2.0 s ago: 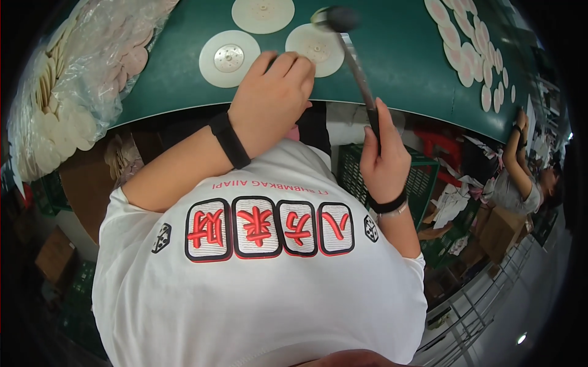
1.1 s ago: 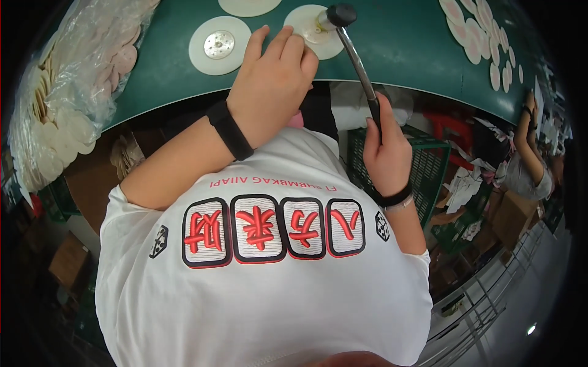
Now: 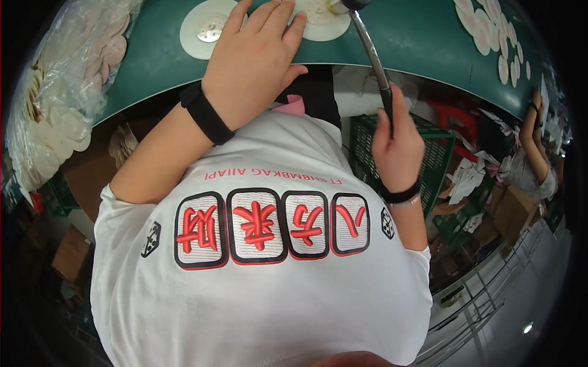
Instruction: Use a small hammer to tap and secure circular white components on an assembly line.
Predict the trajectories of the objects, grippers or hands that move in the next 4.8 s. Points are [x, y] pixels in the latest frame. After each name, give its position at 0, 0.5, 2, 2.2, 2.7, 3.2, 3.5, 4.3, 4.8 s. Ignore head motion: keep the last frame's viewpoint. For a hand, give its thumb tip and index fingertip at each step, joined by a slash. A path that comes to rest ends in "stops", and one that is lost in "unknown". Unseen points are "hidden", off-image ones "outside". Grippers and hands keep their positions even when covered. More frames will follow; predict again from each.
small mallet with yellow and black head: [372, 55] [374, 53] [378, 60] [396, 50] [417, 25] [507, 68] [512, 54] [349, 47] [341, 45]
white disc with pink center: [320, 14] [320, 18] [318, 43] [319, 30] [319, 46] [465, 37] [466, 21] hidden hidden
white disc with pink center: [208, 29] [208, 29] [208, 29] [208, 29] [208, 29] [233, 23] [222, 27] [293, 19] [293, 20]
left hand: [301, 73]/[306, 17] [304, 73]/[313, 34] [297, 68]/[312, 41] [298, 44]/[303, 23] [288, 27]/[297, 35] [221, 46]/[225, 30] [214, 71]/[208, 44] [281, 77]/[288, 39] [280, 76]/[289, 39]
right hand: [387, 117]/[399, 87] [382, 105]/[392, 77] [381, 126]/[393, 102] [377, 116]/[386, 98] [366, 77]/[375, 74] [477, 58]/[478, 64] [486, 43]/[480, 44] [378, 113]/[382, 85] [371, 109]/[377, 79]

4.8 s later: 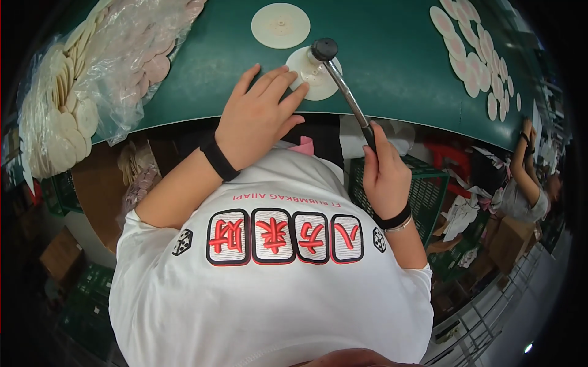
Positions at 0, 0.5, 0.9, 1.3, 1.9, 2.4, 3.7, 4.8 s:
small mallet with yellow and black head: [347, 94] [349, 94] [376, 92] [361, 99] [402, 110] [358, 114] [418, 74] [327, 56]
white disc with pink center: [313, 72] [317, 74] [319, 68] [318, 68] [321, 74] [316, 70] [366, 102] hidden
white disc with pink center: [280, 26] [280, 26] [280, 26] [280, 26] [280, 26] [280, 26] [280, 26] [283, 41]
left hand: [296, 117]/[306, 86] [296, 119]/[312, 87] [304, 117]/[327, 82] [299, 112]/[313, 79] [294, 110]/[308, 76] [293, 115]/[305, 81] [291, 80]/[301, 87] [284, 104]/[283, 63]
right hand: [370, 150]/[375, 123] [370, 144]/[377, 118] [376, 145]/[384, 120] [372, 152]/[383, 128] [379, 154]/[392, 132] [372, 167]/[380, 144] [382, 113]/[394, 106] [360, 111]/[364, 86]

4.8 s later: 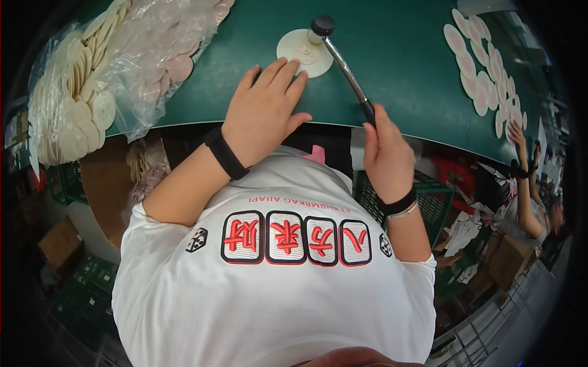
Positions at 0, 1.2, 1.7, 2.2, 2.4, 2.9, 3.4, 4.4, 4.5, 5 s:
small mallet with yellow and black head: [346, 72] [365, 70] [355, 83] [357, 77] [344, 85] [353, 93] [352, 102] [379, 77] [381, 79] [395, 86]
white disc with pink center: [305, 53] [301, 52] [293, 54] [292, 60] [293, 60] [293, 59] [289, 64] [321, 109] [322, 110] [330, 120]
left hand: [303, 116]/[304, 75] [317, 118]/[311, 74] [316, 120]/[311, 78] [284, 105]/[279, 75] [283, 106]/[279, 75] [284, 107]/[281, 75] [286, 112]/[284, 80] [295, 88]/[305, 99] [297, 90]/[307, 99] [322, 120]/[325, 102]
right hand: [375, 127]/[380, 103] [373, 123]/[381, 100] [373, 134]/[383, 111] [369, 130]/[379, 105] [364, 133]/[372, 109] [368, 149]/[375, 124] [371, 153]/[378, 129] [349, 118]/[356, 113] [351, 119]/[357, 114] [362, 125]/[368, 118]

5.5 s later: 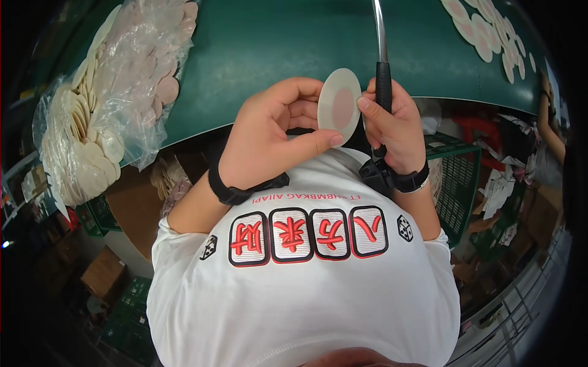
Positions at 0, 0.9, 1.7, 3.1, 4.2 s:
small mallet with yellow and black head: [382, 48] [355, 65] [329, 82] [373, 59] [499, 45]
white disc with pink center: [339, 107] [282, 50] [282, 50] [293, 86] hidden
left hand: [336, 140]/[335, 94] [255, 114]/[262, 94] [228, 117]/[225, 101] [291, 101]/[298, 73] [217, 94]/[219, 80]
right hand: [359, 98]/[365, 88] [373, 123]/[373, 113] [368, 126]/[368, 98] [368, 128]/[374, 113] [471, 40]/[471, 46]

